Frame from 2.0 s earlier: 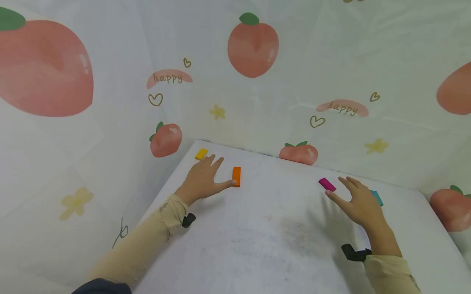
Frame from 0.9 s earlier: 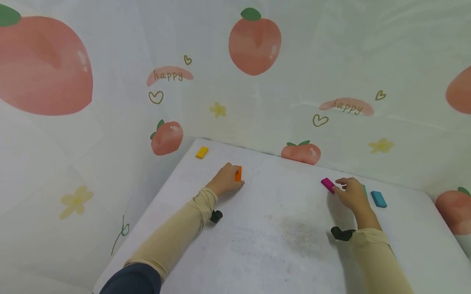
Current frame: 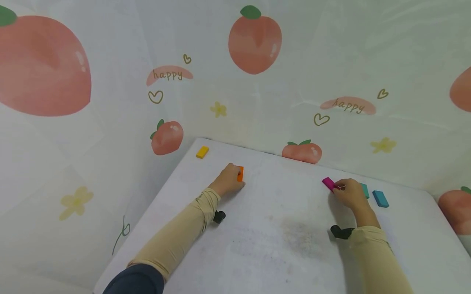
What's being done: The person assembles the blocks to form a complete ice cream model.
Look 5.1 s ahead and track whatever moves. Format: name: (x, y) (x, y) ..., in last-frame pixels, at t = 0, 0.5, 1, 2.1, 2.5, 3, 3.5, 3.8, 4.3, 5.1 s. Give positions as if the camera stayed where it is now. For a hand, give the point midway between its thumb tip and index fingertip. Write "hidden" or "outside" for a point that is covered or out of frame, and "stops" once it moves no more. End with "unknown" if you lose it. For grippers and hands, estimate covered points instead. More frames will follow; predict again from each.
long orange block: (240, 176) (243, 181) (251, 195) (264, 216) stops
magenta block: (330, 185) (329, 185) (321, 185) (290, 192) (287, 194) (287, 193) (287, 194) (286, 194) (279, 194) (270, 198)
left hand: (240, 180) (243, 187) (252, 201) (265, 228) (270, 218) (283, 191) (282, 193) (282, 192) (276, 193) (265, 197)
right hand: (335, 190) (334, 192) (327, 191) (295, 196) (292, 198) (291, 197) (292, 197) (291, 197) (285, 197) (276, 201)

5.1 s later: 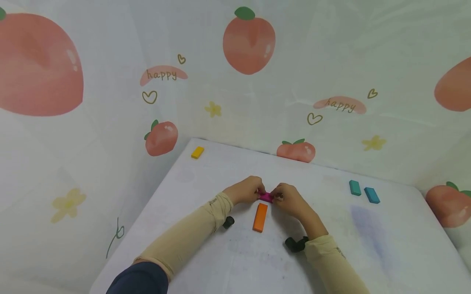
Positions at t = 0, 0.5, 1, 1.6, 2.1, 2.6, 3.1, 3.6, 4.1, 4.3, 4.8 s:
teal green block: (355, 188) (355, 188) (355, 188) (355, 188) (355, 188) (355, 188) (354, 187) (354, 187) (350, 186) (347, 185) (333, 182)
right hand: (271, 200) (270, 203) (269, 204) (269, 205) (274, 199) (320, 185) (356, 191) (358, 191) (355, 191) (351, 190) (336, 188)

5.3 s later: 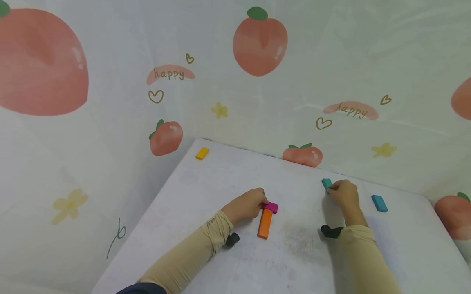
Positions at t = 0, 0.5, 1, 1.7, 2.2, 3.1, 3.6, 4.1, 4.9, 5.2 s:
teal green block: (328, 185) (313, 182) (300, 181) (284, 183) (277, 186) (271, 193) (271, 197) stops
right hand: (330, 191) (316, 188) (303, 186) (287, 189) (280, 191) (275, 199) (275, 202) (275, 203) (274, 203) (278, 201)

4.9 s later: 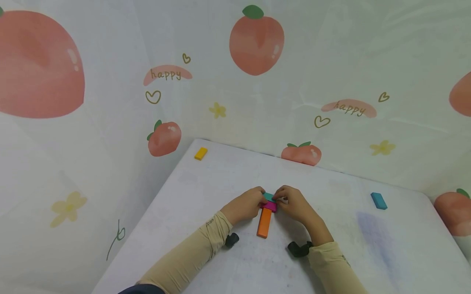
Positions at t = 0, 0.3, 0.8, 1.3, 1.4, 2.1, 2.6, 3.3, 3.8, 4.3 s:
blue block: (379, 201) (379, 201) (379, 201) (379, 201) (379, 201) (378, 200) (378, 200) (378, 200) (374, 201) (365, 199)
right hand: (274, 203) (277, 200) (308, 188) (345, 190) (349, 191) (374, 199) unknown

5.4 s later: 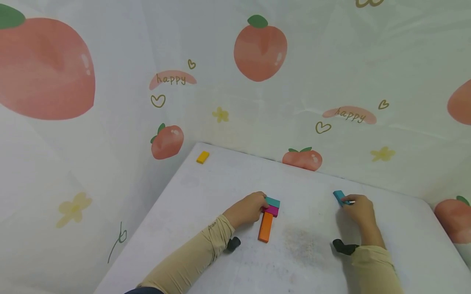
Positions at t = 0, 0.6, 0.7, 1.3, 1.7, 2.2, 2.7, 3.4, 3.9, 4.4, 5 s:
blue block: (341, 198) (323, 194) (322, 194) (304, 191) (292, 191) (280, 191) (275, 191) (273, 193) stops
right hand: (346, 204) (328, 201) (326, 200) (308, 198) (297, 197) (285, 197) (280, 198) (278, 199) (277, 200) (277, 201) (273, 208)

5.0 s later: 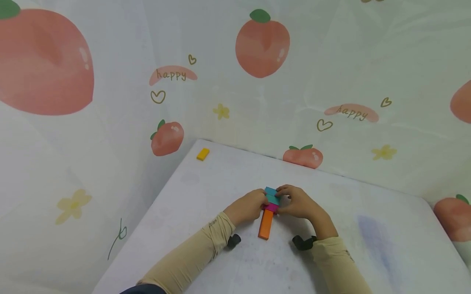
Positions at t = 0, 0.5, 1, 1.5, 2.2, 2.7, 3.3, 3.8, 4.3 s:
yellow block: (203, 154) (203, 154) (203, 154) (203, 154) (204, 154) (205, 154) (205, 153) (208, 155) (218, 158)
left hand: (264, 211) (264, 210) (258, 201) (228, 167) (198, 158) (198, 158) (199, 157) (201, 158) (210, 161)

